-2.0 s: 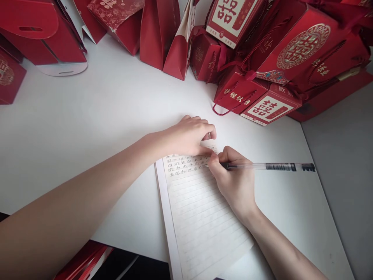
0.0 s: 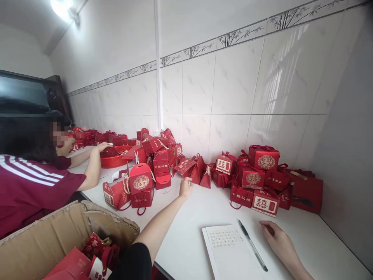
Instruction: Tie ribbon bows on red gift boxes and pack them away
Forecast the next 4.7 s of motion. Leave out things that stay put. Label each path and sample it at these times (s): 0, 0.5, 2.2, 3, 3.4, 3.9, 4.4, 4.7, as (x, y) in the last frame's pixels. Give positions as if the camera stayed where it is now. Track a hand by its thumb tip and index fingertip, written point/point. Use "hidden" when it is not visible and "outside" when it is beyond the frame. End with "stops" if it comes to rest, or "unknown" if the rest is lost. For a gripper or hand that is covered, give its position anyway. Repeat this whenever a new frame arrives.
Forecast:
clear pen with black grip: (252, 245) (252, 245) (252, 245) (299, 235) (274, 227) (269, 222) (259, 212) (259, 212)
white lined notebook: (228, 255) (228, 255) (271, 271) (276, 266) (276, 266) (276, 266) (270, 269) (268, 260)
red and white gift box with cartoon couple: (206, 177) (208, 178) (215, 203) (220, 240) (216, 243) (212, 247) (218, 251) (219, 247)
left hand: (195, 181)/(193, 179) (211, 173)/(213, 169) (209, 188)/(209, 194) (219, 197)/(219, 210) (221, 201)/(220, 213) (223, 204)/(222, 217) (220, 211)/(236, 216) (213, 207)/(229, 207)
right hand: (262, 225)/(259, 225) (262, 224)/(257, 224) (254, 260)/(244, 235) (307, 244)/(298, 236) (292, 239)/(279, 227) (283, 229)/(272, 224) (243, 235)/(240, 224) (243, 237)/(241, 225)

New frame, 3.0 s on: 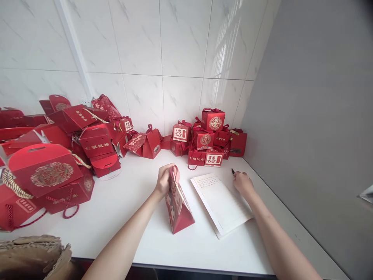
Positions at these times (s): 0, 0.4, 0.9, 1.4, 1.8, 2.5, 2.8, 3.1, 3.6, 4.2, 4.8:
clear pen with black grip: (235, 176) (220, 176) (217, 174) (211, 168) stops
red and white gift box with cartoon couple: (178, 205) (174, 210) (170, 216) (176, 217) (176, 214) (183, 190) (182, 188) (182, 188) (182, 191) (184, 194) (185, 193)
left hand: (174, 165)/(175, 179) (175, 168)/(176, 181) (177, 171)/(178, 184) (174, 178)/(191, 178) (165, 177)/(184, 172) (172, 163)/(176, 162) (180, 161)/(172, 161) (183, 166)/(180, 167) (182, 168)/(185, 167) (182, 173)/(188, 162) (183, 174)/(190, 163)
right hand: (237, 180)/(233, 177) (229, 180)/(222, 175) (225, 176)/(218, 175) (198, 191)/(196, 184) (198, 193)/(196, 184) (195, 182)/(199, 189) (192, 186)/(197, 191) (193, 185)/(197, 190) (194, 177)/(195, 165) (191, 173)/(187, 169) (192, 173)/(189, 173)

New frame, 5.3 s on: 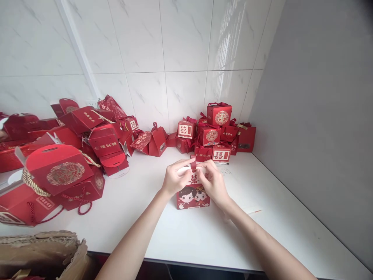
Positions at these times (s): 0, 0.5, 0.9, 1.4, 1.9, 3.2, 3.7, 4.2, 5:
red and white gift box with cartoon couple: (193, 191) (193, 191) (194, 189) (210, 162) (213, 168) (200, 156) (205, 161) (203, 158) (187, 173)
left hand: (190, 170)/(196, 159) (189, 172)/(197, 160) (186, 174)/(197, 160) (196, 176)/(190, 151) (213, 195)/(197, 159) (184, 160)/(176, 147) (194, 179)/(187, 152) (188, 164)/(184, 152) (175, 188)/(174, 176)
right hand: (198, 169)/(195, 170) (199, 170)/(194, 169) (201, 173)/(202, 157) (227, 156)/(226, 151) (222, 160)/(222, 154) (212, 159)/(208, 158) (212, 161)/(211, 157) (217, 156)/(215, 158) (216, 159)/(208, 167)

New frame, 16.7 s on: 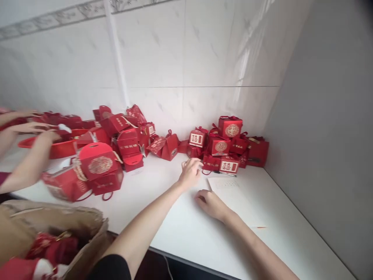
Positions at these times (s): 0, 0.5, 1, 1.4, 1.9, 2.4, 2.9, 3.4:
clear pen with black grip: (225, 173) (225, 173) (229, 182) (234, 192) (245, 193) (240, 192) stops
white lined notebook: (239, 201) (227, 197) (222, 205) (222, 220) (224, 226) (226, 235) stops
left hand: (197, 170)/(203, 166) (222, 200)/(219, 182) (218, 205)/(218, 196) (214, 214)/(217, 194) (221, 209)/(222, 196) stops
right hand: (200, 198)/(196, 204) (229, 169)/(225, 170) (223, 174)/(219, 174) (231, 183)/(225, 178) (231, 183)/(230, 188) (221, 193)/(227, 200) (222, 194)/(229, 201) (223, 194)/(231, 200)

